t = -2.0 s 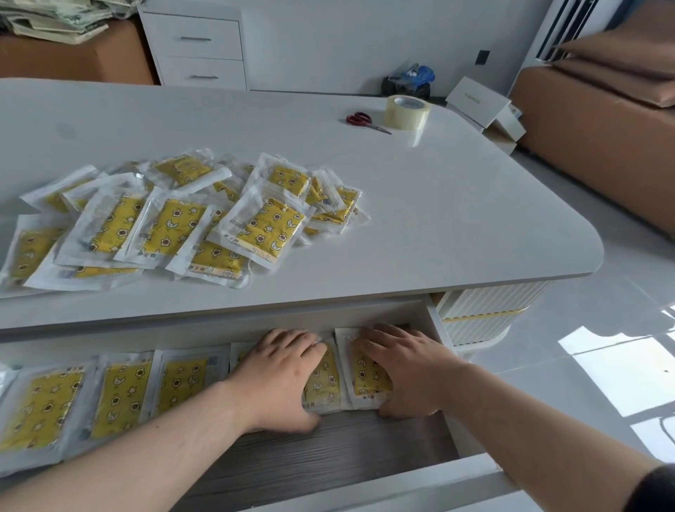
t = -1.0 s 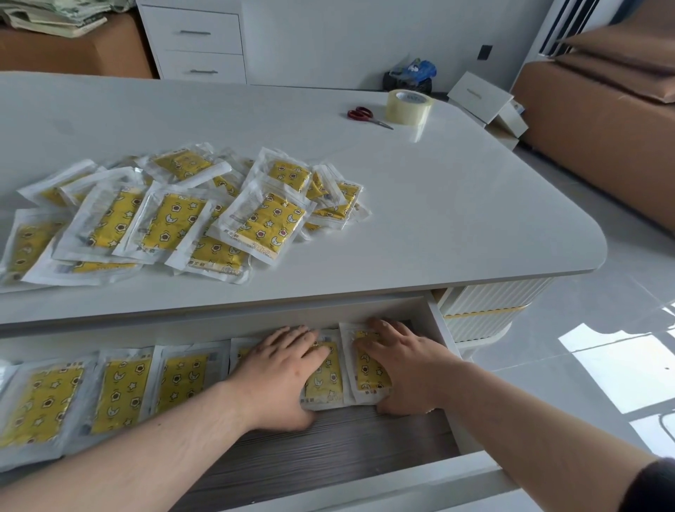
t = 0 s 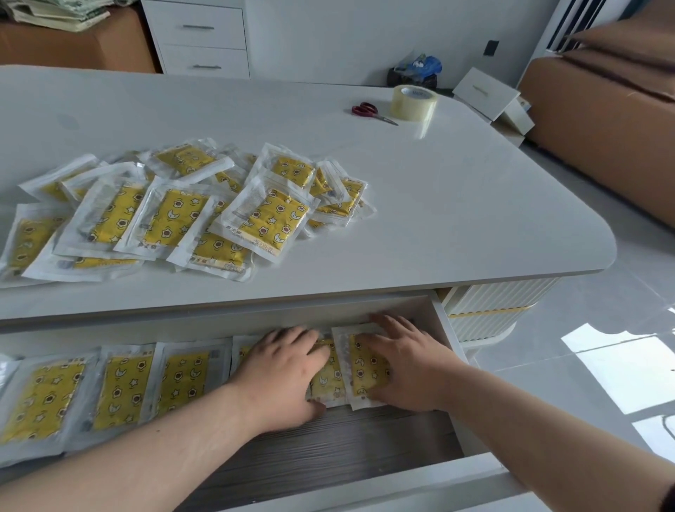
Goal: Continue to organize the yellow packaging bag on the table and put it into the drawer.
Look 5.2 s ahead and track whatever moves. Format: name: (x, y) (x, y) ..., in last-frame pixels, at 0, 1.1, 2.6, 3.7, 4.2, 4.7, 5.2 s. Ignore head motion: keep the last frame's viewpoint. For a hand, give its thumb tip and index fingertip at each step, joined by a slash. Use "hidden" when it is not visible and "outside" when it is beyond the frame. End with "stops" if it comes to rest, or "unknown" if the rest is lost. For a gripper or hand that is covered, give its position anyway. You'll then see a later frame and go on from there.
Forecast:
yellow packet in clear wrapper: (325, 372) (324, 355) stops
bunch of yellow packets: (271, 219) (271, 219) (277, 213) (296, 188) (310, 174) (353, 137) (358, 151)
bunch of yellow packets: (174, 217) (174, 217) (181, 213) (176, 215) (178, 213) (207, 209) (201, 197)
right hand: (366, 390)/(354, 331) (384, 243)/(366, 255) (255, 213)/(302, 199) (291, 180)/(298, 168) (304, 166)/(316, 158) (347, 129)/(360, 123) (356, 141)/(366, 135)

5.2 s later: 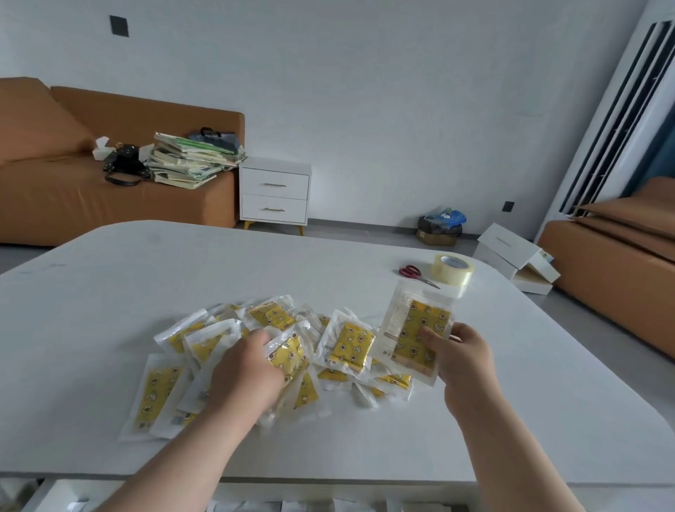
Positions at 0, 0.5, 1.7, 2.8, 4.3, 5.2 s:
bunch of yellow packets: (419, 334) (355, 343) (351, 326) (352, 445) outside outside
bunch of yellow packets: (284, 357) (244, 324) (213, 317) (142, 428) outside outside
left hand: (271, 365)/(272, 340) (243, 322)/(230, 318) (220, 314)/(207, 307) (161, 439)/(175, 409) outside outside
right hand: (420, 332)/(429, 328) (371, 339)/(373, 339) (347, 331)/(361, 318) (345, 448)/(341, 421) outside outside

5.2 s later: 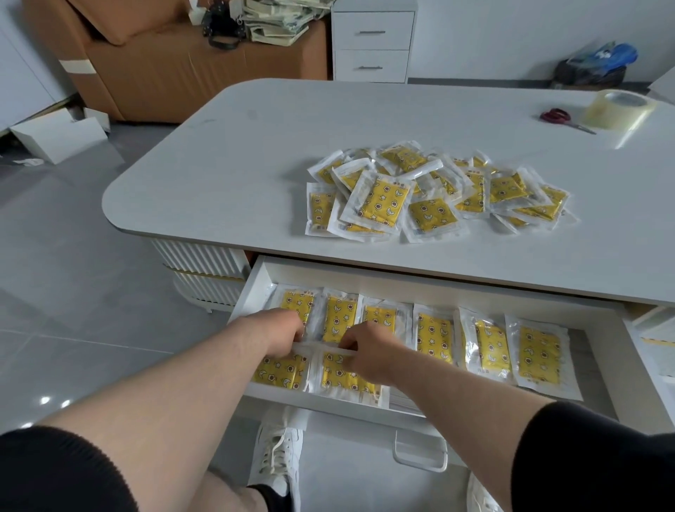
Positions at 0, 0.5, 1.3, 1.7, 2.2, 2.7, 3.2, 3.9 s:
left hand: (280, 344)/(299, 345) (302, 335)/(325, 332) (281, 340)/(309, 334) (270, 363)/(307, 336) (271, 343)/(296, 326) (285, 330)/(304, 318) (355, 182)/(345, 191) (379, 203)/(354, 179)
right hand: (347, 359)/(340, 353) (396, 350)/(394, 355) (356, 375)/(344, 344) (357, 388)/(319, 357) (389, 347)/(385, 347) (388, 336)/(384, 340) (478, 177)/(470, 179) (426, 208)/(453, 200)

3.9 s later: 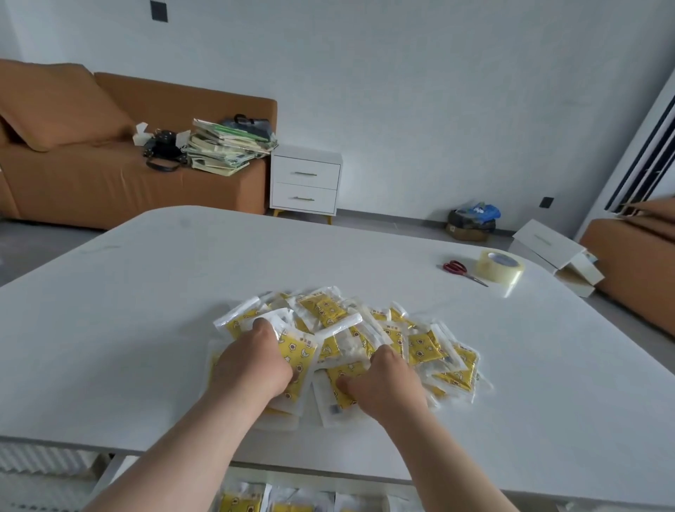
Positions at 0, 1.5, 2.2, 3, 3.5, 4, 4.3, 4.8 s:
bunch of yellow packets: (290, 362) (244, 309) (241, 301) (242, 300) (238, 299) (242, 300) (270, 342) (291, 338)
bunch of yellow packets: (348, 385) (366, 305) (332, 302) (317, 313) (315, 295) (381, 312) (418, 352) (410, 356)
left hand: (293, 368)/(266, 338) (251, 307)/(237, 306) (251, 299)/(235, 297) (245, 294)/(233, 293) (242, 293)/(231, 294) (250, 298)/(237, 295) (272, 342)/(263, 335) (289, 338)/(265, 331)
right hand: (344, 376)/(373, 364) (368, 310)/(366, 304) (317, 308)/(342, 298) (301, 317)/(331, 301) (311, 297)/(326, 278) (374, 314)/(369, 306) (410, 349)/(405, 337) (401, 354)/(400, 344)

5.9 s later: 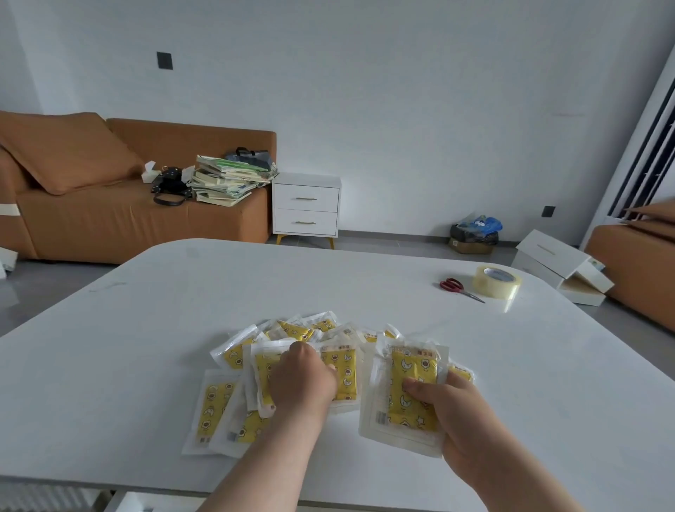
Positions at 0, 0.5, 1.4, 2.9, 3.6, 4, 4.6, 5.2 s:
bunch of yellow packets: (334, 373) (345, 374) (323, 429) outside stops
bunch of yellow packets: (409, 391) (424, 395) (457, 437) outside outside outside outside outside
left hand: (326, 359)/(305, 356) (346, 363)/(310, 328) (324, 435)/(323, 406) outside outside outside outside outside
right hand: (402, 392)/(401, 376) (417, 396)/(416, 380) (454, 448)/(445, 428) outside outside outside outside outside

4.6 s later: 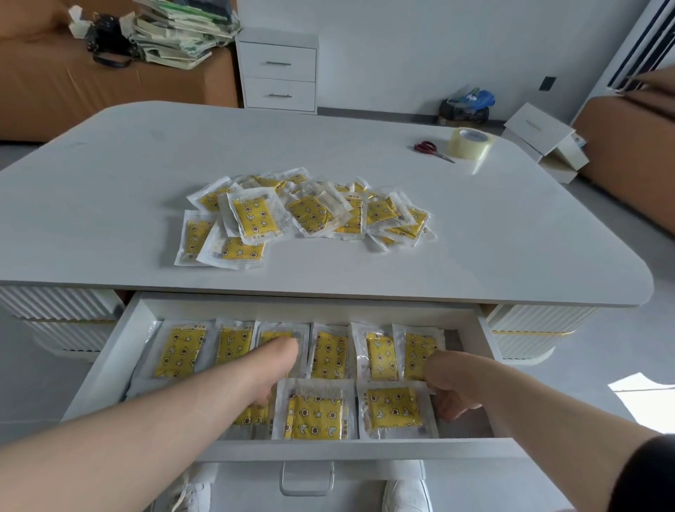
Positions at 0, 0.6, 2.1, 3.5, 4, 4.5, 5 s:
yellow packet in clear wrapper: (254, 215) (254, 215) (254, 215) (245, 200) (185, 191) (250, 218) (261, 202)
yellow packet in clear wrapper: (310, 213) (310, 213) (310, 213) (311, 211) (324, 185) (360, 186) (361, 191)
left hand: (291, 348)/(276, 347) (322, 390)/(322, 385) (287, 208)/(282, 221) (231, 190)/(224, 193) (182, 178)/(166, 193) (231, 205)/(232, 199) (243, 201)/(247, 194)
right hand: (435, 389)/(432, 391) (404, 384)/(375, 365) (381, 324)/(371, 354) (308, 212)/(328, 196) (323, 190)/(327, 183) (360, 185)/(366, 182) (360, 190)/(365, 186)

